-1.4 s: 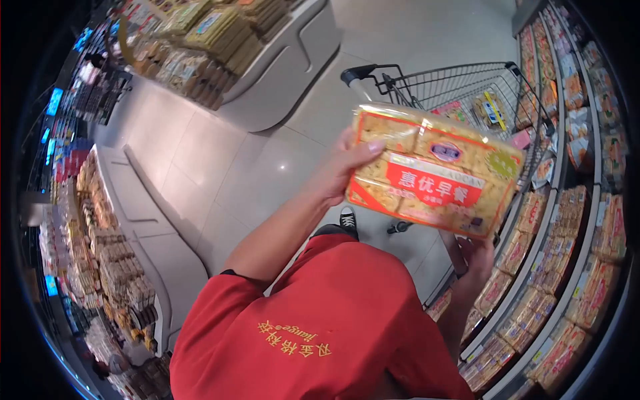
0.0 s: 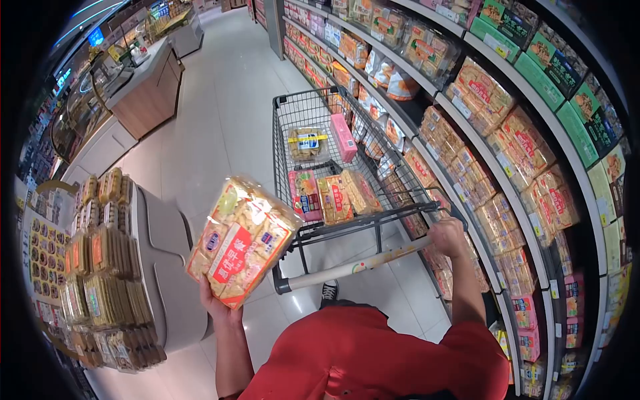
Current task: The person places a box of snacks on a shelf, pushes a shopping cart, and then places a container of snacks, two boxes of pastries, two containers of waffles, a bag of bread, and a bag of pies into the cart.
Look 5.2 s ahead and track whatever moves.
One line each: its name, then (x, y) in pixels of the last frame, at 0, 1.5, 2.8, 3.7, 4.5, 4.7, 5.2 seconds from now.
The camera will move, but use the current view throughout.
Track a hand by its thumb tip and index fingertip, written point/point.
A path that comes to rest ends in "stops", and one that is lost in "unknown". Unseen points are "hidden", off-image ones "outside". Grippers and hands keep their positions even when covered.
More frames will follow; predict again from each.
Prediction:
wire shopping cart: (335, 175) (337, 126) (336, 112) (301, 94) (314, 72) (317, 72) (317, 68)
orange pack of pastries: (241, 242) (326, 146) (305, 116) stops
left hand: (200, 275)/(209, 257) (315, 128)/(315, 125) (327, 156)/(328, 153) (284, 158)/(287, 141) (309, 115)/(306, 108) (307, 113)/(303, 108) (304, 100)/(301, 98)
right hand: (432, 229)/(435, 235) (409, 194)/(417, 207) (395, 179)/(400, 195) (314, 122)/(319, 134) (391, 75)/(392, 74) (428, 54)/(435, 50) (434, 48)/(442, 41)

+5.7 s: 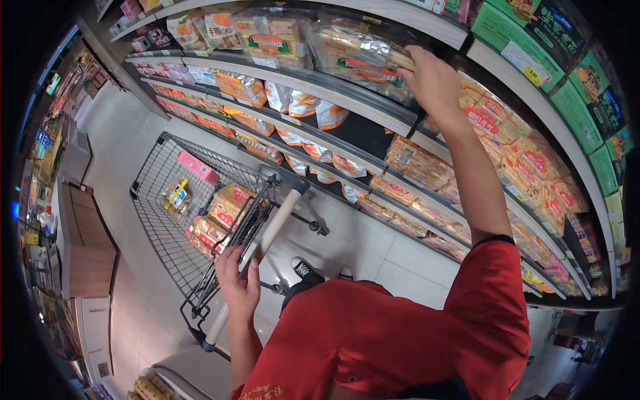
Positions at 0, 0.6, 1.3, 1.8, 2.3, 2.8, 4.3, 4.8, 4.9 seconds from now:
wire shopping cart: (210, 215) (210, 215) (210, 215) (210, 215) (192, 209) (191, 206) (152, 193) (149, 182) (150, 177)
clear Danco waffle container: (362, 58) (280, 186) (271, 206) (215, 203) (199, 211) (213, 217) (153, 197) stops
left hand: (252, 261)/(241, 249) (269, 226)/(271, 203) (254, 236)/(256, 219) (194, 229)/(203, 216) (180, 215)/(188, 212) (205, 224)/(209, 225) (177, 234)/(179, 250) (169, 222)/(171, 236) (167, 219)/(169, 232)
right hand: (401, 72)/(409, 52) (341, 189)/(337, 178) (330, 206)/(323, 198) (299, 202)/(296, 188) (277, 214)/(280, 203) (274, 213)/(278, 202) (219, 177)/(216, 169) (209, 166)/(208, 158) (207, 164)/(205, 157)

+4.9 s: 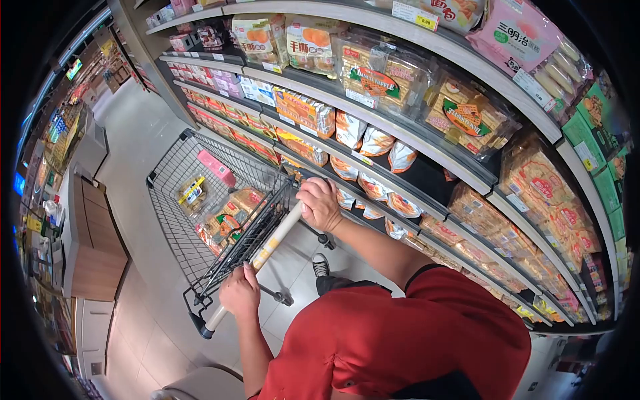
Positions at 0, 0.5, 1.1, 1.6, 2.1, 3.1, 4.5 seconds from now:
wire shopping cart: (225, 212) (213, 189) (203, 171) (205, 164) (205, 164) (198, 159) (188, 152)
clear Danco waffle container: (380, 76) (380, 76) (380, 76) (380, 76) (380, 76) (381, 78) (288, 144)
left hand: (246, 264)/(245, 278) (223, 244)/(224, 256) (204, 227)/(206, 239) (195, 219)/(193, 231) (192, 214)/(192, 225) (219, 197)/(214, 185) (205, 161)/(235, 154)
right hand: (302, 206)/(299, 196) (279, 188)/(277, 179) (257, 179)/(255, 168) (246, 175)/(245, 166) (240, 172)/(237, 163) (411, 80)/(439, 86) (333, 114)/(339, 117)

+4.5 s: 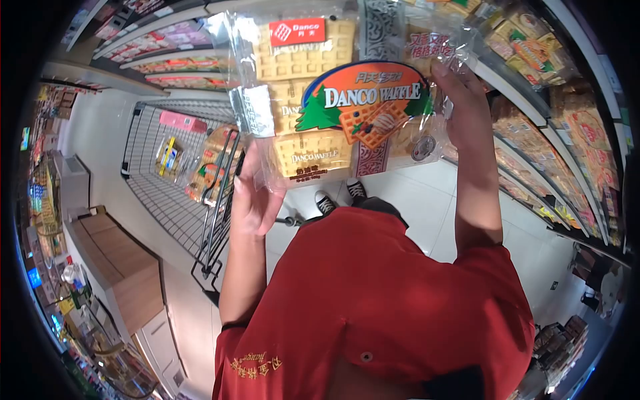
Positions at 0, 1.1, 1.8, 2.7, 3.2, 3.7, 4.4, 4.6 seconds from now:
wire shopping cart: (195, 175) (195, 175) (195, 175) (175, 199) (227, 179) (216, 154) (181, 109) (169, 110)
clear Danco waffle container: (350, 98) (273, 139) (187, 169) (210, 164) (208, 177) (192, 168) stops
left hand: (237, 180)/(268, 136) (229, 197)/(229, 175) (158, 246)/(158, 227) (194, 192)/(197, 185) (198, 201)/(202, 199) (192, 184)/(187, 173) (215, 158)/(205, 154) (204, 154)/(194, 150)
right hand: (444, 62)/(434, 57) (345, 85)/(330, 87) (254, 92)/(238, 106) (229, 169)/(243, 164) (236, 149)/(246, 150) (228, 117)/(219, 109) (206, 119)/(214, 115) (196, 115)/(203, 111)

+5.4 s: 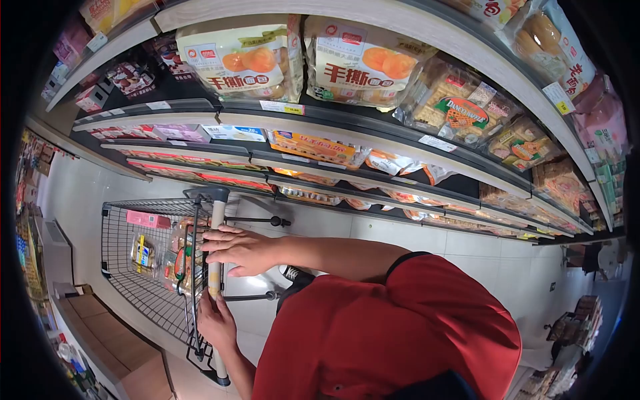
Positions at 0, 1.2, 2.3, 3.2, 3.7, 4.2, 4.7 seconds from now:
wire shopping cart: (168, 260) (135, 258) (131, 254) stops
cream bag of bread: (242, 62) (242, 62) (188, 113) (189, 197) (182, 194) (172, 183) (143, 208)
left hand: (217, 296)/(206, 288) (160, 284)/(152, 276) (196, 232)/(166, 197) (164, 229)/(180, 211) (153, 230)/(170, 212) (166, 226)/(173, 206) (148, 249)/(146, 226)
right hand: (233, 276)/(209, 262) (258, 62)/(295, 36) (231, 117)/(244, 98) (226, 167)/(227, 142) (234, 180)/(228, 160) (229, 161)/(220, 150) (195, 190)/(194, 167)

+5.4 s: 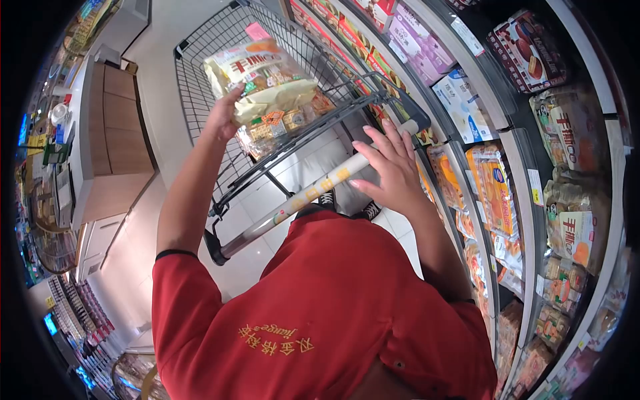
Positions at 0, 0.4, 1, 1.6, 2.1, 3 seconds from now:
wire shopping cart: (270, 110) (265, 91) (286, 93) (278, 87) stops
cream bag of bread: (260, 80) (298, 91) (306, 85) (306, 85) (306, 85) hidden
maroon bag of chocolate pies: (526, 52) (526, 52) (526, 52) (526, 52) (524, 45) (423, 77)
left hand: (242, 84)/(250, 83) (289, 93)/(296, 94) (276, 100)/(272, 97) (277, 136)/(278, 113) (270, 163)/(265, 139) (379, 129)/(381, 82)
right hand: (358, 181)/(360, 143) (355, 182)/(356, 149) (351, 174)/(356, 146) (534, 96)/(554, 93) (539, 54)/(557, 59) (523, 93)/(508, 70)

